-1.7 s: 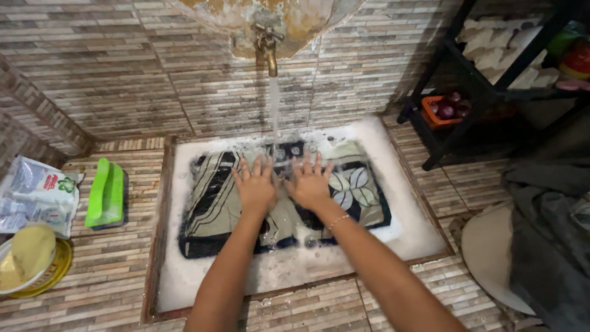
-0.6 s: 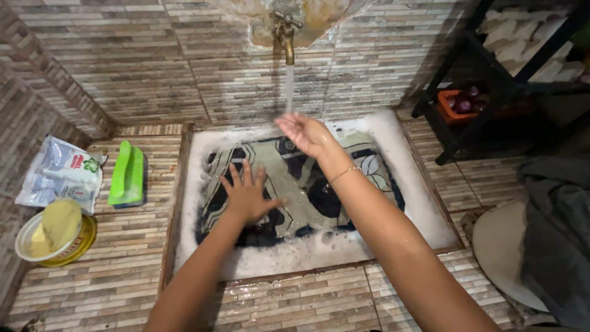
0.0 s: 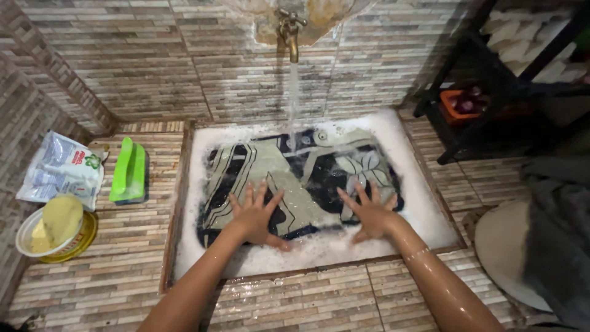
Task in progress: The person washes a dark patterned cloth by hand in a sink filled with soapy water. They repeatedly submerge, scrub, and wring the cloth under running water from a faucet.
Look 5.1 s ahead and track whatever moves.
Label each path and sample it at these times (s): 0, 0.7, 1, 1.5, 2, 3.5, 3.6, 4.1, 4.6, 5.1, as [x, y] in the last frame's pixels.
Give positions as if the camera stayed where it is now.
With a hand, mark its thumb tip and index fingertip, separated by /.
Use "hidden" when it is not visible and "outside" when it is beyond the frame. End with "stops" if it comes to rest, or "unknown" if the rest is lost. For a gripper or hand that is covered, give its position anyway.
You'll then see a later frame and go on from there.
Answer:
dark patterned cloth: [297, 187] [295, 183] [295, 181] [291, 185] [292, 178] [295, 175] [296, 176] [294, 175] [297, 174] [298, 178]
left hand: [285, 251]/[280, 190] [283, 244]/[279, 186] [284, 236]/[280, 188] [274, 236]/[272, 202] [223, 226]/[222, 227] [288, 184]/[269, 160] [288, 187]/[267, 163] [285, 235]/[274, 195] [271, 201]/[268, 206] [267, 218]/[254, 206]
right hand: [352, 246]/[338, 190] [349, 245]/[337, 183] [344, 238]/[335, 184] [352, 229]/[337, 198] [366, 207]/[350, 202] [313, 182]/[324, 157] [312, 186]/[325, 161] [323, 202]/[325, 163] [332, 217]/[325, 197] [331, 216]/[331, 198]

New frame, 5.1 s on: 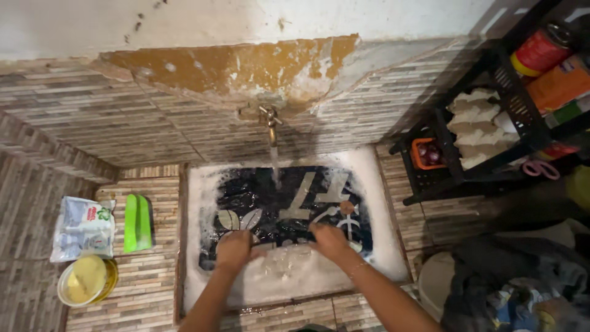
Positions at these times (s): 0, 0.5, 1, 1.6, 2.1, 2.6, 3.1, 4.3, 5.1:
dark patterned cloth: [286, 210] [289, 211] [295, 243] [285, 222] [282, 223] [282, 222] [283, 216] [290, 238] [287, 218]
left hand: [258, 248]/[248, 237] [224, 256]/[230, 247] [203, 247]/[205, 242] [237, 198]/[235, 183] [281, 234]/[263, 212] [275, 262]/[265, 226] [223, 260]/[222, 248] [233, 222]/[222, 213] [275, 263]/[268, 231]
right hand: [313, 246]/[314, 229] [367, 243]/[358, 234] [403, 205]/[391, 195] [340, 188]/[335, 175] [291, 239]/[296, 213] [307, 273]/[301, 228] [338, 238]/[338, 231] [332, 213]/[330, 195] [311, 249]/[298, 228]

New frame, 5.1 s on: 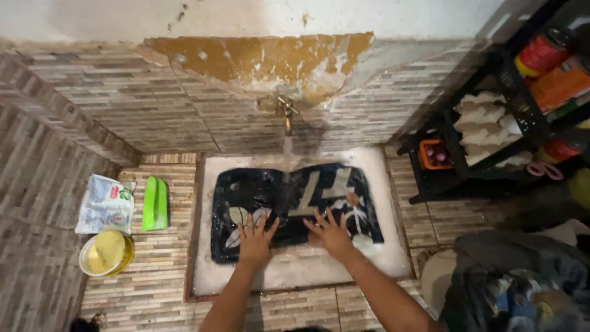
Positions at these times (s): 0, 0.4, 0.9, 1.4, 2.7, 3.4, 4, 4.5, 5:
dark patterned cloth: [295, 208] [296, 204] [290, 196] [300, 212] [292, 212] [293, 197] [292, 207] [293, 221] [289, 204]
left hand: [282, 250]/[277, 219] [264, 224]/[267, 213] [233, 214]/[235, 206] [221, 208]/[226, 192] [287, 237]/[270, 208] [286, 218]/[272, 187] [284, 233]/[269, 204] [248, 277]/[250, 243] [216, 222]/[220, 210]
right hand: [317, 239]/[305, 219] [334, 221]/[324, 204] [360, 198]/[353, 186] [396, 186]/[391, 177] [305, 232]/[311, 206] [306, 214]/[308, 188] [304, 244]/[311, 205] [354, 264]/[349, 242] [371, 206]/[369, 195]

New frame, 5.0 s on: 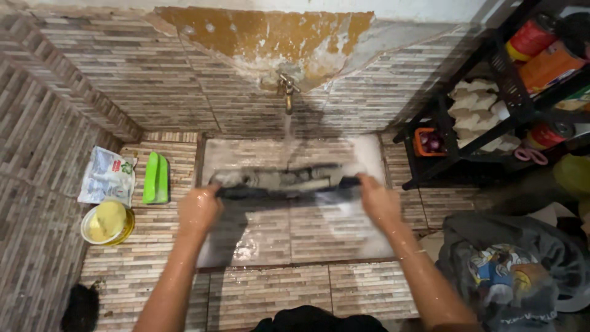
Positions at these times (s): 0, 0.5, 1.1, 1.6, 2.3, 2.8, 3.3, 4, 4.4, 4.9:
dark patterned cloth: [286, 183] [289, 212] [288, 209] [288, 208] [286, 208] [290, 207] [291, 203] [294, 217] [294, 200] [291, 192]
left hand: [214, 197]/[218, 186] [205, 187]/[206, 184] [258, 211]/[249, 181] [233, 258]/[243, 224] [247, 258]/[237, 233] [249, 260]/[239, 231] [234, 235]/[233, 229] [251, 204]/[215, 185] [254, 174]/[238, 162] [292, 185]/[282, 163]
right hand: [365, 187]/[363, 177] [357, 180]/[365, 172] [326, 204]/[330, 178] [342, 246]/[335, 226] [341, 219]/[342, 210] [339, 230]/[342, 215] [348, 227]/[347, 216] [384, 182]/[383, 168] [342, 167]/[340, 155] [300, 178]/[308, 160]

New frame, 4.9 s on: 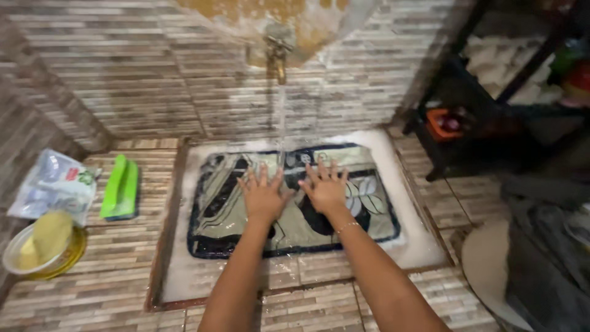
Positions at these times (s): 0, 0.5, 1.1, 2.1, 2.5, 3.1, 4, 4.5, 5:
dark patterned cloth: [290, 203] [296, 203] [293, 202] [293, 212] [296, 223] [344, 225] [314, 193] [268, 203] [266, 221]
left hand: [292, 192]/[277, 168] [286, 187]/[278, 167] [277, 174]/[273, 158] [258, 205]/[228, 177] [266, 211]/[258, 205] [344, 223]/[344, 203] [310, 191]/[301, 177] [245, 192]/[222, 183] [244, 184]/[223, 179]
right hand: [300, 185]/[307, 165] [308, 147]/[303, 143] [271, 165]/[267, 158] [330, 204]/[351, 166] [334, 233]/[345, 200] [364, 203]/[388, 190] [314, 165]/[310, 147] [257, 184]/[248, 161] [260, 205]/[255, 189]

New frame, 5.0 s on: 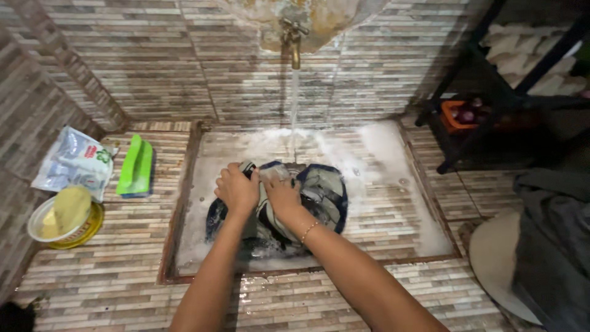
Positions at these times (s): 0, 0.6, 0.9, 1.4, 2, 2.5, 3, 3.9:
dark patterned cloth: [277, 207] [286, 221] [298, 224] [302, 221] [298, 200] [295, 196] [296, 201] [305, 209]
left hand: [257, 170]/[236, 165] [252, 188]/[234, 178] [235, 217]/[227, 200] [291, 266]/[290, 194] [292, 198]/[297, 186] [292, 189]/[294, 185] [299, 196]/[300, 188] [303, 221]/[299, 186]
right hand: [271, 192]/[266, 176] [315, 222]/[325, 210] [362, 214]/[372, 200] [339, 259]/[332, 190] [299, 214]/[307, 182] [301, 201]/[309, 187] [304, 208]/[311, 190] [302, 41]/[292, 41]

